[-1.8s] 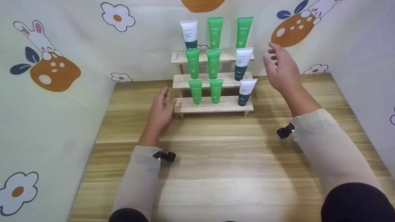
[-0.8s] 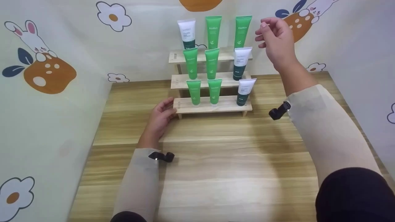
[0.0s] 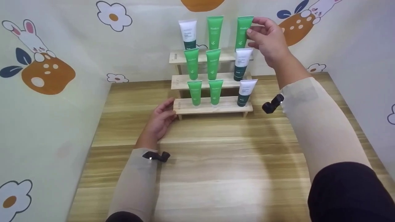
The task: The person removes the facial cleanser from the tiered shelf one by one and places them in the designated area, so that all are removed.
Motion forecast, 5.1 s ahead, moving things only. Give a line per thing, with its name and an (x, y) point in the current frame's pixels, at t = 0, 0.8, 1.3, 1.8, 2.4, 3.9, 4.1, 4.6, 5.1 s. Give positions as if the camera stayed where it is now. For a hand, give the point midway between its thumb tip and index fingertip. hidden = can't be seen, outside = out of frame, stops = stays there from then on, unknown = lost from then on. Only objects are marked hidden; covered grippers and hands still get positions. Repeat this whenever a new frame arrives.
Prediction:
green cleanser tube: (243, 33) (252, 33) (265, 38) (270, 61) (266, 77) (262, 87) stops
right hand: (246, 27) (254, 29) (270, 31) (274, 51) (269, 68) (264, 79) (266, 80) (269, 71) (265, 55)

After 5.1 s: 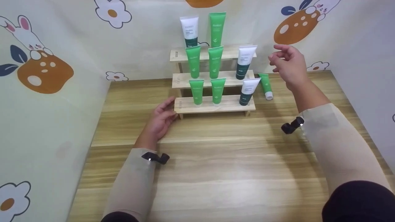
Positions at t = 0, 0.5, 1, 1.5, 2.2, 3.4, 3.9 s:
green cleanser tube: (217, 30) (217, 30) (217, 30) (217, 30) (217, 31) (241, 31) (258, 29)
right hand: (268, 53) (264, 36) (250, 17) (231, 17) (219, 22) (245, 22) (262, 21)

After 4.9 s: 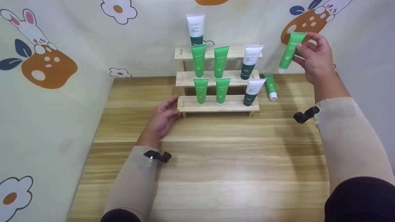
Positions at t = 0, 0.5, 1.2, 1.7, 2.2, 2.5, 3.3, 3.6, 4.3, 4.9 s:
green cleanser tube: (291, 52) (290, 71) (288, 79) (287, 83) (285, 85) stops
right hand: (299, 40) (295, 60) (289, 68) (290, 70) (286, 73) (285, 74) (288, 76) (292, 68) (286, 47) (272, 27)

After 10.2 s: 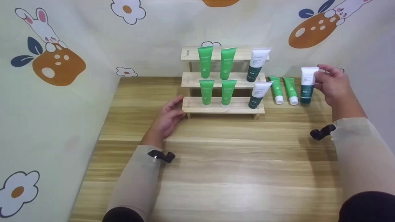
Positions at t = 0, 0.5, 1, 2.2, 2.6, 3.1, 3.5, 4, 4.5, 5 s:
right hand: (313, 70) (312, 73) (310, 75) (306, 61) (294, 58) (286, 55) (274, 56) (268, 55) (264, 55) (265, 56)

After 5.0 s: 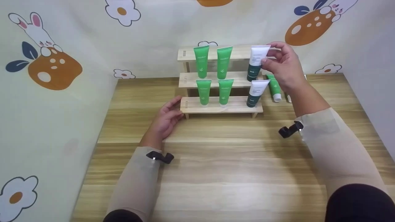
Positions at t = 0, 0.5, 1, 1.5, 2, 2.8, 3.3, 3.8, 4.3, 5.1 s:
white and dark green tube: (257, 62) (268, 61) (284, 67) (308, 71) (322, 77) (322, 85) (320, 87) stops
right hand: (261, 54) (273, 53) (290, 57) (315, 61) (327, 67) (328, 75) (327, 76) unknown

